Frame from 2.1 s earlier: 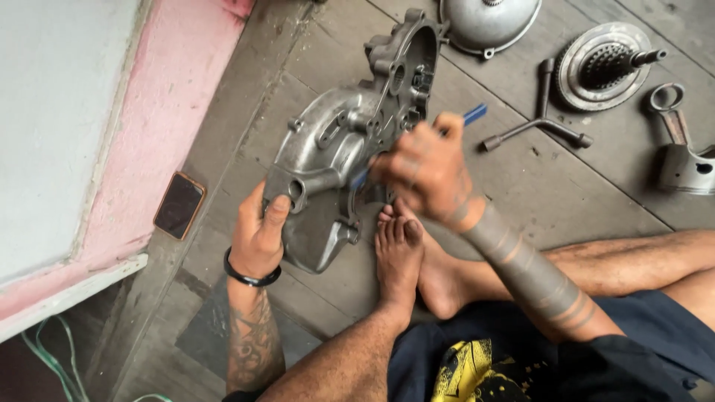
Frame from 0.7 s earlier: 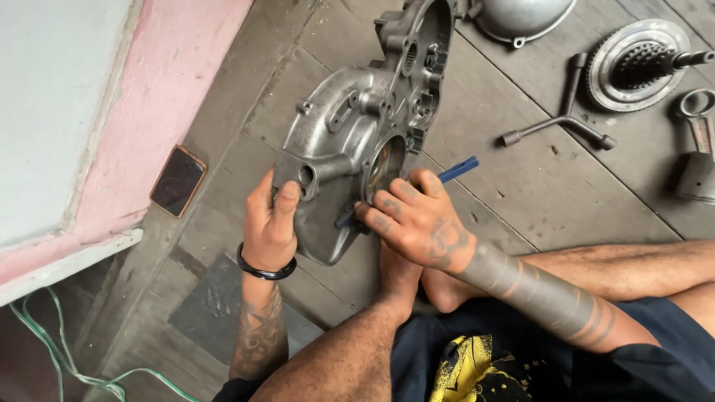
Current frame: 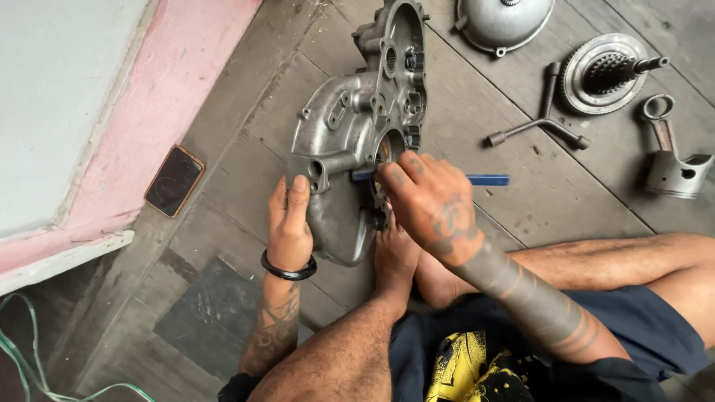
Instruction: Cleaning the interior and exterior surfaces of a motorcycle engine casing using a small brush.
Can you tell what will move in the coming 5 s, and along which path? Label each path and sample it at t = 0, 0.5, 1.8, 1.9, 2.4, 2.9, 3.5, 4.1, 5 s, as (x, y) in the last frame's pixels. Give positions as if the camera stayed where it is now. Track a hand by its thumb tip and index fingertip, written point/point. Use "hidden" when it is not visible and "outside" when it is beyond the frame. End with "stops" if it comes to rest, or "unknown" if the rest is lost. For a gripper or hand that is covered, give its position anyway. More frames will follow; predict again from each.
small blue brush: (429, 178) (377, 215) (439, 146) (465, 128) (441, 136) (436, 170) (448, 190) (450, 153) (454, 158)
left hand: (298, 188)/(312, 166) (301, 186)/(304, 156) (324, 195)/(321, 161) (318, 196)/(323, 170) (320, 192)/(334, 176) (322, 192)/(330, 171) (336, 201)/(332, 168) (329, 195)/(330, 165) (322, 186)/(322, 154)
right hand: (389, 175)/(389, 180) (357, 204)/(364, 202) (395, 164)/(397, 172) (403, 150)/(409, 152) (393, 164)/(399, 172) (390, 181)/(393, 183) (397, 193)/(401, 192) (407, 172)/(407, 166) (408, 162)/(415, 160)

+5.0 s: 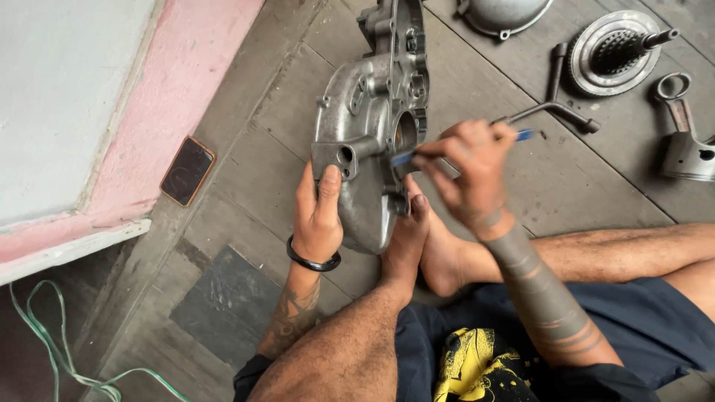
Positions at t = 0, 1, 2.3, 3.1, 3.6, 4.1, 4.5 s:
grey metal engine casing: (371, 117) (363, 127) (360, 136) (357, 137) (339, 139) (334, 142) (332, 143)
small blue brush: (461, 147) (427, 99) (444, 114) (435, 119) (414, 126) (442, 122) (424, 124)
left hand: (330, 175)/(331, 144) (330, 192)/(327, 161) (340, 200)/(328, 172) (322, 209)/(314, 190) (301, 208)/(288, 181) (297, 202)/(285, 178) (295, 205)/(281, 184)
right hand: (416, 152)/(423, 149) (384, 119)/(390, 110) (416, 109)/(419, 102) (410, 123)/(414, 119) (385, 129)/(388, 127) (405, 126)/(408, 126) (389, 128)/(394, 129)

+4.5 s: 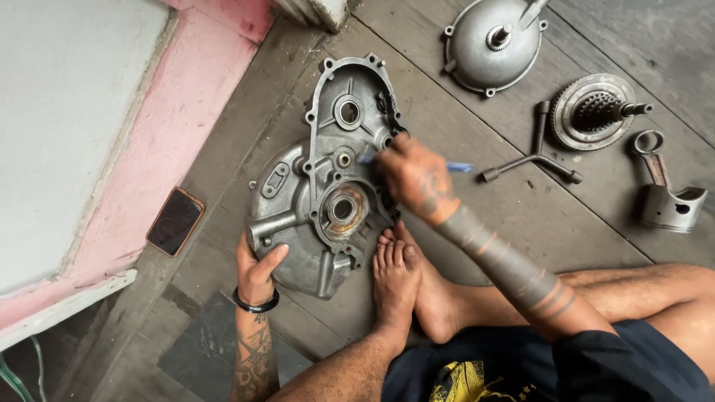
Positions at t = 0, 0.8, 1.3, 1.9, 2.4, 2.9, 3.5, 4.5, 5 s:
grey metal engine casing: (324, 181) (326, 182) (331, 180) (331, 177) (338, 177) (341, 174) (343, 177) (347, 178) (350, 178)
small blue brush: (414, 163) (362, 109) (372, 112) (401, 84) (416, 53) (466, 112) (445, 155) (470, 146) (461, 127)
left hand: (288, 245)/(274, 223) (290, 252)/(279, 223) (296, 254)/(278, 221) (294, 254)/(283, 224) (304, 254)/(291, 221) (311, 251)/(298, 221) (320, 250)/(305, 220) (327, 242)/(308, 210) (330, 245)/(311, 213)
right hand: (380, 166)/(385, 167) (353, 104)/(356, 100) (362, 118)/(363, 112) (360, 87)/(362, 78) (363, 73)/(365, 64) (417, 107)/(426, 108) (424, 149)/(429, 146) (438, 159)/(438, 157) (426, 141)/(433, 140)

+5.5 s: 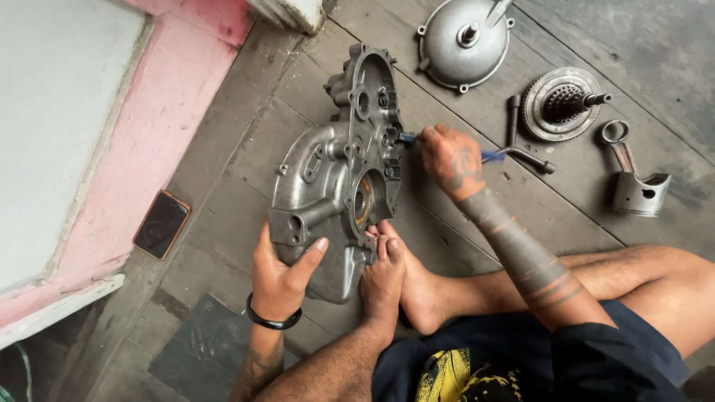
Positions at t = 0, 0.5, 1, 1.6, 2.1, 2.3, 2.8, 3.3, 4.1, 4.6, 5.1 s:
small blue brush: (450, 147) (442, 138) (439, 142) (440, 153) (439, 151) (438, 146) (447, 147) (456, 152) (421, 176) (425, 170) (442, 156)
right hand: (421, 149)/(426, 147) (416, 141)/(416, 136) (410, 143)/(413, 141) (413, 155)/(411, 155) (412, 150)/(414, 151) (412, 144)/(414, 146) (417, 152)/(420, 152) (423, 156)/(426, 152) (413, 170)/(418, 171) (417, 171)/(417, 166) (413, 165)/(415, 160)

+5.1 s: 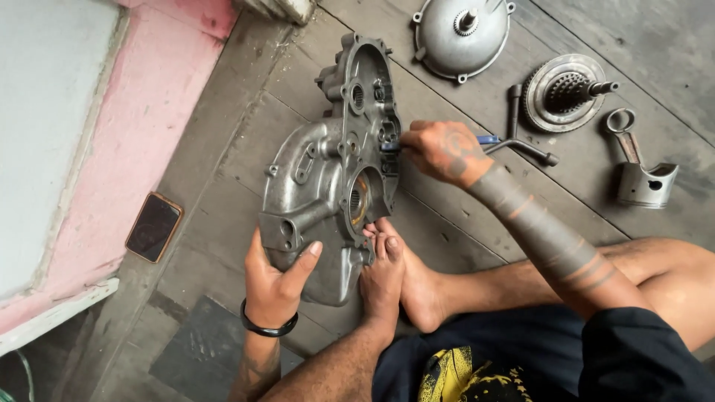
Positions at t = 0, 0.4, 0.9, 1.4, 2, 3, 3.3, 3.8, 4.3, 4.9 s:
small blue brush: (440, 143) (440, 173) (435, 170) (439, 171) (442, 168) (436, 160) (436, 156) (433, 170) (419, 173) (425, 188)
left hand: (318, 250)/(296, 216) (313, 249)/(293, 216) (310, 248)/(291, 217) (309, 248)/(290, 220) (300, 247)/(281, 220) (297, 248)/(275, 217) (295, 248)/(274, 217) (295, 251)/(271, 216) (298, 247)/(279, 216) (298, 244)/(280, 219)
right hand: (410, 153)/(412, 148) (409, 178)/(414, 178) (407, 173)/(410, 172) (406, 174)/(409, 180) (397, 177)/(412, 181) (407, 177)/(412, 185) (403, 175)/(411, 188) (399, 171)/(403, 179) (426, 189)/(411, 175) (418, 186)/(422, 194)

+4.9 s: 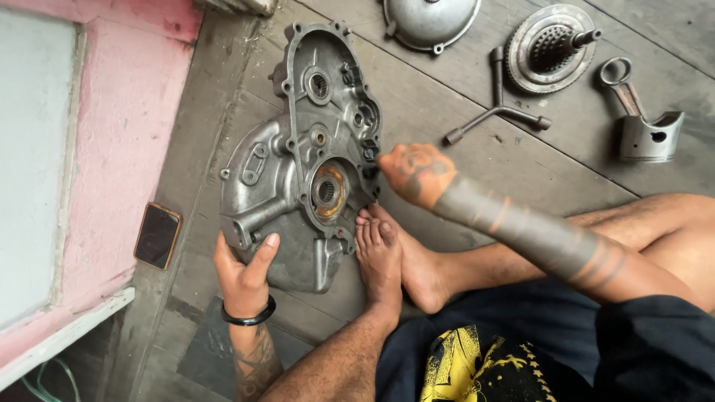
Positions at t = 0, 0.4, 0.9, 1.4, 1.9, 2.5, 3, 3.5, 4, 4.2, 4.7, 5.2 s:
small blue brush: (402, 171) (402, 174) (397, 154) (400, 159) (401, 167) (401, 116) (425, 106) (415, 113) (407, 117) (396, 90) (385, 118) (388, 128)
right hand: (395, 169)/(401, 177) (392, 176)/(394, 175) (382, 152)/(392, 161) (387, 165)/(369, 152) (384, 162)/(388, 166) (380, 124)/(387, 132) (396, 115)/(400, 115) (386, 117)/(391, 112) (378, 122)/(380, 115) (367, 93)/(369, 90) (374, 111)/(369, 104) (374, 122)/(369, 114)

